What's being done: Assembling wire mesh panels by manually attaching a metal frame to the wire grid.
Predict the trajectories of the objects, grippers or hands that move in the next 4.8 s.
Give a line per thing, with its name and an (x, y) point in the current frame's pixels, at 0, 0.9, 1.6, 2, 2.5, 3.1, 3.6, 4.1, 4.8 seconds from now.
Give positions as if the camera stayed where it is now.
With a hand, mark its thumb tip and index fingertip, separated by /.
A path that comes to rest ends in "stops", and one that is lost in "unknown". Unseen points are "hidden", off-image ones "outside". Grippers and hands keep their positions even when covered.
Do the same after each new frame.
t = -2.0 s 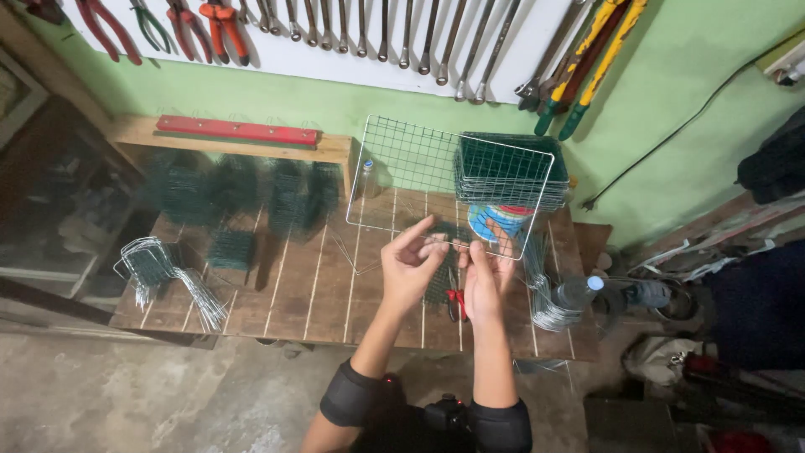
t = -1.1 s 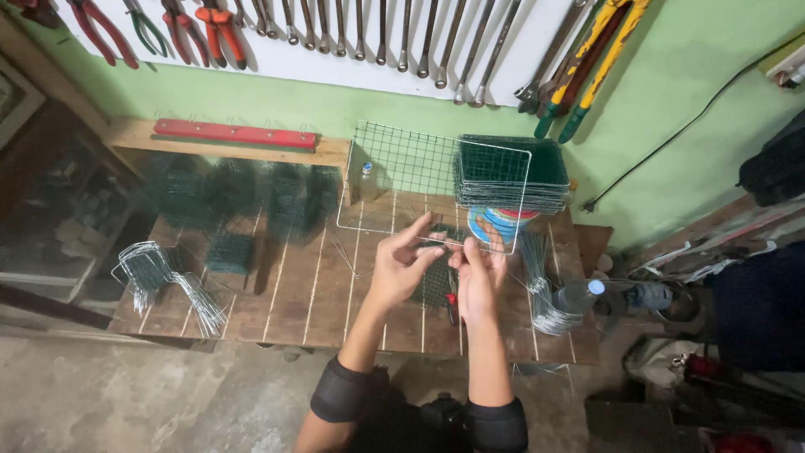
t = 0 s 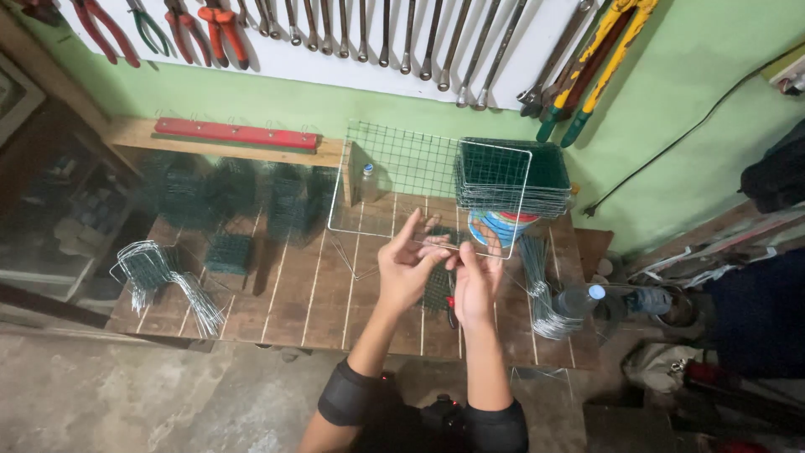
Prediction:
green mesh panel with wire frame: (430, 190) (413, 184) (412, 183) (412, 183) (417, 183) (405, 195) (408, 198) (394, 195) (397, 189)
left hand: (442, 252)/(418, 208) (429, 238)/(423, 216) (433, 250)/(415, 210) (431, 240)/(412, 206) (428, 243)/(418, 212) (420, 244)/(404, 207) (435, 254)/(417, 216) (435, 254)/(420, 239) (438, 247)/(428, 225)
right hand: (467, 243)/(481, 219) (466, 250)/(495, 217) (468, 254)/(472, 245) (460, 254)/(464, 251) (468, 253)/(472, 250) (453, 267)/(458, 248) (458, 276)/(460, 245) (460, 264)/(470, 239) (460, 261)/(494, 223)

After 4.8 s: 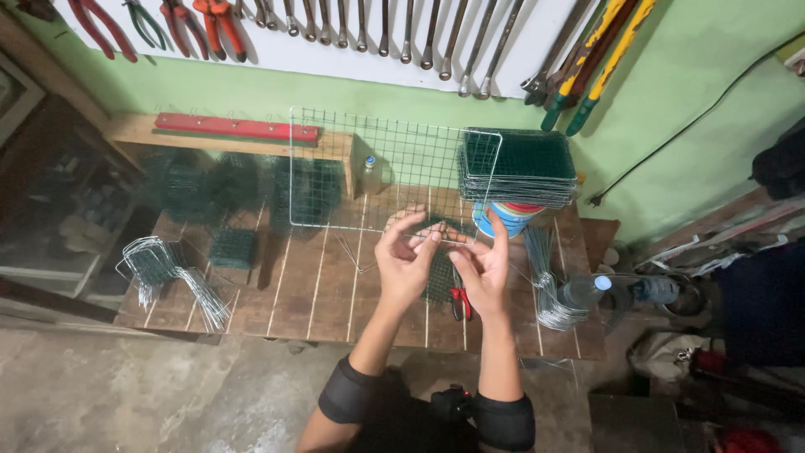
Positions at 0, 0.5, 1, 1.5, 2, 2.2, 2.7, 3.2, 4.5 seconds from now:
green mesh panel with wire frame: (392, 179) (402, 181) (394, 182) (397, 181) (399, 186) (398, 187) (409, 177) (401, 181) (418, 183)
left hand: (435, 236)/(425, 214) (445, 241)/(436, 219) (440, 236)/(429, 212) (438, 236)/(425, 208) (445, 242)/(438, 217) (445, 244)/(438, 218) (448, 254)/(438, 206) (443, 243)/(427, 209) (444, 254)/(432, 208)
right hand: (457, 250)/(491, 211) (463, 243)/(500, 212) (461, 245)/(492, 215) (454, 249)/(497, 211) (460, 245)/(493, 228) (462, 244)/(492, 230) (475, 240)/(486, 221) (461, 243)/(472, 227) (471, 248)/(489, 231)

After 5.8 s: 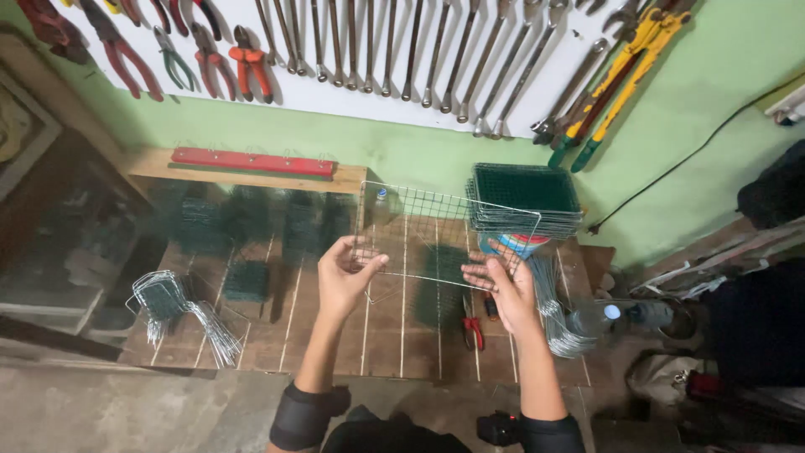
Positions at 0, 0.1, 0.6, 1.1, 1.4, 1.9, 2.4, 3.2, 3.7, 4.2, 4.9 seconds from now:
green mesh panel with wire frame: (447, 239) (438, 237) (445, 229) (394, 240) (387, 261) (414, 259) (512, 240) (577, 223) (570, 187) (570, 179) (571, 178)
left hand: (382, 257)/(370, 242) (375, 255)/(363, 240) (373, 266)/(346, 224) (357, 254)/(368, 238) (335, 250)/(354, 242) (354, 241)/(370, 229) (431, 255)/(426, 233) (488, 261)/(482, 232) (493, 222)/(489, 202) (490, 207)/(487, 186) (512, 196)/(486, 181)
right hand: (493, 261)/(489, 243) (486, 265)/(480, 249) (479, 273)/(483, 251) (397, 304)/(413, 259) (479, 267)/(492, 245) (499, 277)/(493, 278) (557, 283)/(563, 264) (591, 264)/(595, 250) (580, 224)/(586, 208) (575, 207)/(583, 193) (570, 219)/(588, 190)

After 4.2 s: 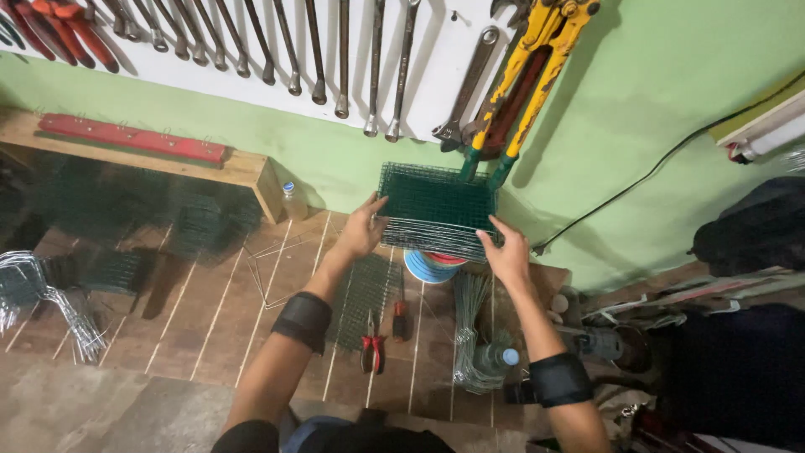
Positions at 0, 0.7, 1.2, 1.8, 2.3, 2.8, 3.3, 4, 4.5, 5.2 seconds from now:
green mesh panel with wire frame: (438, 205) (441, 204) (441, 204) (468, 215) stops
rectangular silver wire frame: (282, 268) (282, 268) (282, 268) (282, 268) (310, 272) (335, 276) (321, 278) (300, 261) (252, 246) (167, 218)
rectangular silver wire frame: hidden hidden hidden hidden hidden (342, 282) (329, 287) (305, 263) (298, 278) (298, 278)
green wire mesh sheet: hidden hidden hidden hidden hidden hidden hidden hidden (321, 301) (358, 310)
left hand: (386, 220)/(385, 195) (407, 211)/(391, 189) (400, 204)/(377, 197) (392, 206)/(371, 193) (309, 263)/(286, 245) (304, 286)/(290, 282) (291, 297)/(282, 294) (259, 281)/(262, 274) (186, 251)/(184, 239) (126, 240)/(128, 224)
right hand: (478, 231)/(492, 215) (475, 244)/(502, 211) (470, 246)/(510, 215) (473, 250)/(515, 225) (418, 277)/(438, 240) (355, 293)/(369, 264) (348, 263)/(361, 252) (359, 240)/(366, 236) (327, 245)/(329, 239) (337, 332)/(365, 306)

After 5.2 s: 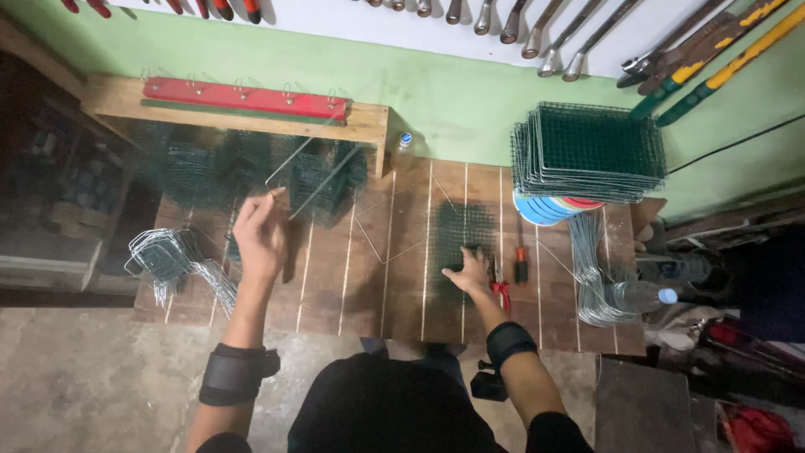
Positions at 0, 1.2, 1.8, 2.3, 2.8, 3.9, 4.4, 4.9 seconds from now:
rectangular silver wire frame: (308, 180) (381, 210) (367, 196) (278, 149) (344, 226) (442, 236) (463, 201) (461, 157)
green wire mesh sheet: (460, 249) (462, 251) (472, 217) (470, 224) (471, 218) (447, 202) (455, 185) (447, 129)
left hand: (277, 209)/(280, 192) (292, 222)/(301, 203) (294, 216)/(297, 192) (289, 220)/(298, 201) (274, 221)/(283, 202) (367, 188)/(376, 181) (373, 159)/(384, 154) (351, 132)/(357, 119)
right hand: (442, 272)/(463, 244) (463, 270)/(464, 232) (514, 263)/(525, 229) (509, 261)/(512, 225) (515, 244)/(520, 204) (528, 215)/(520, 178) (585, 182)/(555, 142) (538, 192)/(564, 146)

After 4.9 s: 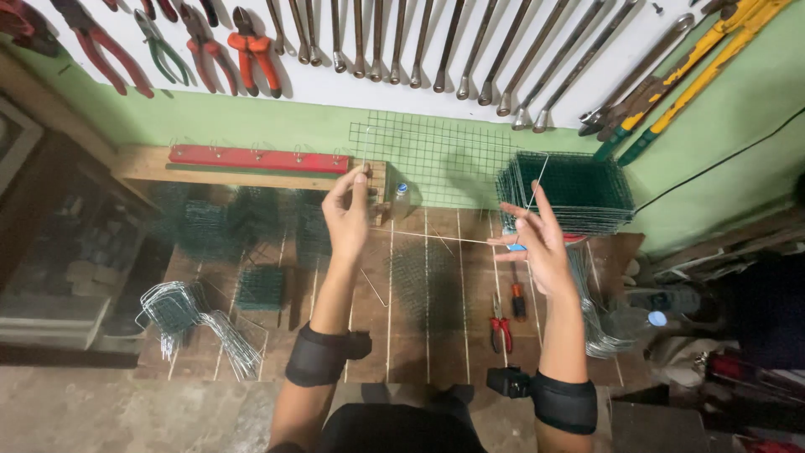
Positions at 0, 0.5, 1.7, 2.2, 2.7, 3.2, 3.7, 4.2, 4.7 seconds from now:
rectangular silver wire frame: (453, 193) (458, 178) (491, 224) (514, 229) (521, 238) (520, 224) (521, 219) (509, 218) (517, 214)
green wire mesh sheet: (440, 170) (451, 160) (488, 214) (507, 220) (518, 234) (509, 225) (514, 214) (509, 210) (518, 209)
left hand: (362, 177)/(367, 167) (360, 172)/(365, 154) (385, 221)/(406, 195) (422, 243)/(424, 209) (511, 318)/(438, 220) (485, 279)/(440, 228) (467, 253)/(436, 222) (470, 254)/(441, 220) (487, 262)/(446, 214)
right hand: (520, 221)/(537, 184) (536, 217)/(542, 189) (564, 262)/(558, 246) (594, 260)/(588, 250) (595, 261)/(588, 258) (591, 264)/(586, 256) (577, 271)/(588, 245) (577, 261)/(574, 245) (584, 259)/(580, 243)

